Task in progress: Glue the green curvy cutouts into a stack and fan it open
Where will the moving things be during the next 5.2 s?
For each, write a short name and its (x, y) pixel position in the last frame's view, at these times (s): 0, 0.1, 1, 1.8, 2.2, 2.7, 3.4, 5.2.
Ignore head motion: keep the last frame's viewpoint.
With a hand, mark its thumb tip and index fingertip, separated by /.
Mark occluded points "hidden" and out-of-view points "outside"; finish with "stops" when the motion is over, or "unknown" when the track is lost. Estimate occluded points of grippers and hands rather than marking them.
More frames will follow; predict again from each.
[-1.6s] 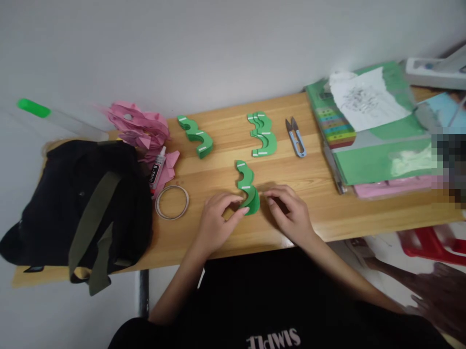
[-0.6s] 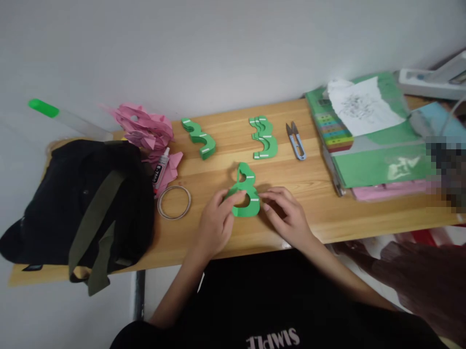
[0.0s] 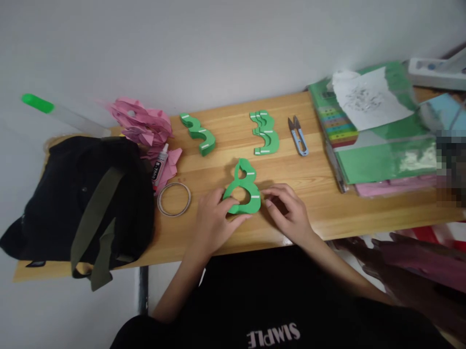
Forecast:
left hand: (246, 214)/(239, 206) (246, 213)/(238, 206) (238, 207)/(239, 204) (233, 209)/(236, 205) (243, 210)/(245, 202) (229, 205)/(244, 191) (237, 199)/(252, 186) (235, 198)/(253, 186)
right hand: (268, 202)/(261, 195) (269, 202)/(262, 196) (269, 206)/(257, 201) (256, 206)/(248, 195) (262, 202)/(259, 194) (259, 198)/(258, 196) (251, 175)/(251, 175) (386, 80)/(385, 80)

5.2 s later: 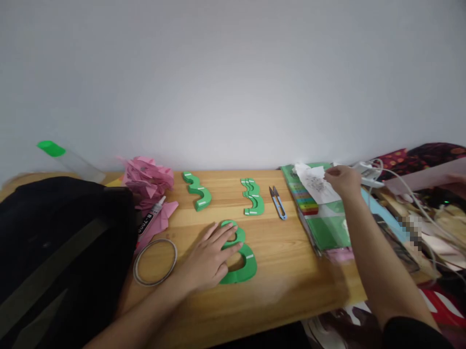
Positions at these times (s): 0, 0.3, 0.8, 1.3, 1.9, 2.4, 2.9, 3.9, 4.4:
green curvy paper cutout stack: (240, 252) (240, 252) (240, 253) (239, 243) (237, 241) (237, 241) (236, 240) (237, 240) (239, 246)
left hand: (225, 260)/(243, 246) (225, 260)/(243, 246) (224, 261)/(243, 245) (236, 288)/(250, 270) stops
right hand: (325, 175)/(325, 176) (325, 176)/(321, 175) (326, 178)/(322, 178) (256, 258)/(258, 259) (248, 257)/(253, 257) (251, 255)/(256, 257) (247, 255)/(252, 256) (252, 260)/(252, 265) (322, 180)/(324, 182)

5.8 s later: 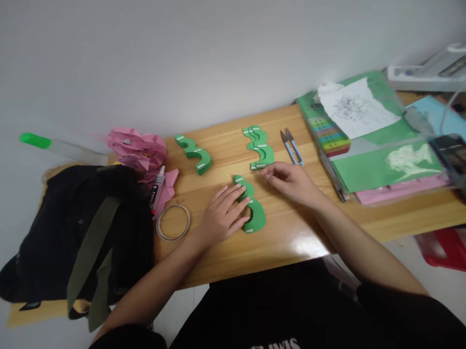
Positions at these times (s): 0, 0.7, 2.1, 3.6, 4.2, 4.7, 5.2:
green curvy paper cutout stack: (251, 204) (252, 206) (251, 203) (255, 188) (264, 178) (258, 186) (253, 195)
left hand: (246, 216)/(250, 201) (247, 213)/(252, 194) (260, 206)/(243, 203) (226, 184)/(232, 188) (251, 203)/(248, 194) (253, 196)/(244, 190) (233, 188)/(235, 180)
right hand: (265, 177)/(261, 177) (268, 176)/(263, 176) (264, 171)/(256, 172) (278, 195)/(256, 189) (272, 181)/(253, 172) (259, 194)/(256, 182) (254, 193)/(252, 190)

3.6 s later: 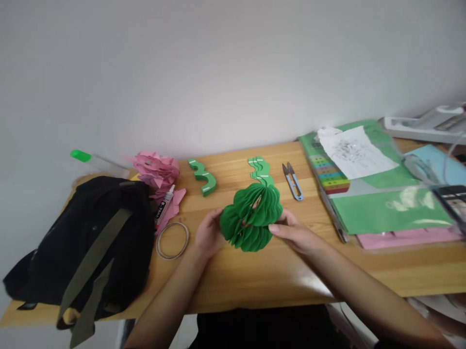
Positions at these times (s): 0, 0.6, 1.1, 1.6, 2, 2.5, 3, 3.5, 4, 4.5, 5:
green curvy paper cutout stack: (251, 217) (261, 209) (255, 215) (251, 222) (250, 225) stops
left hand: (226, 210)/(231, 214) (245, 232)/(245, 222) (249, 225)/(242, 217) (233, 213)/(235, 206) (241, 217)/(237, 202) stops
right hand: (270, 228)/(252, 219) (266, 214)/(252, 201) (256, 224)/(254, 210) (252, 221)/(251, 217) (248, 208)/(250, 210) (240, 203)/(238, 204) (238, 203)/(240, 204) (240, 203)/(241, 204) (240, 203)/(241, 204) (314, 161)/(314, 161) (363, 143)/(358, 139)

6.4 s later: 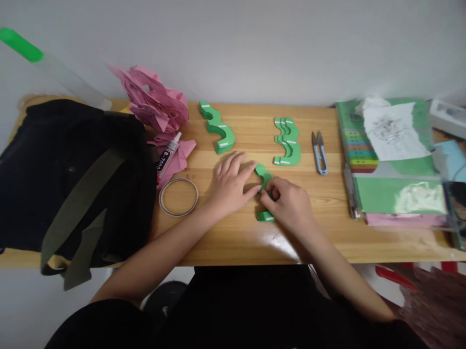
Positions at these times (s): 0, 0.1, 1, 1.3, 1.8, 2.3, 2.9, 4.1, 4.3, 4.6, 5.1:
right hand: (264, 191)/(268, 194) (264, 192)/(267, 193) (268, 194)/(268, 192) (263, 192)/(268, 192) (264, 192)/(269, 193) (266, 196)/(264, 195) (266, 195)/(265, 195) (263, 192)/(263, 195) (266, 193)/(268, 196) (330, 154)/(334, 159) unknown

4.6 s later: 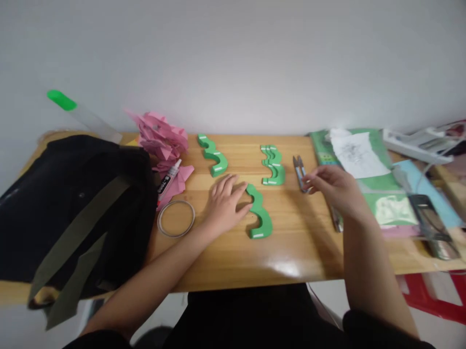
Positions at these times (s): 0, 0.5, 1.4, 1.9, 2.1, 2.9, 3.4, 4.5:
left hand: (249, 204)/(247, 186) (247, 203)/(246, 186) (249, 209)/(248, 184) (250, 227)/(252, 202) stops

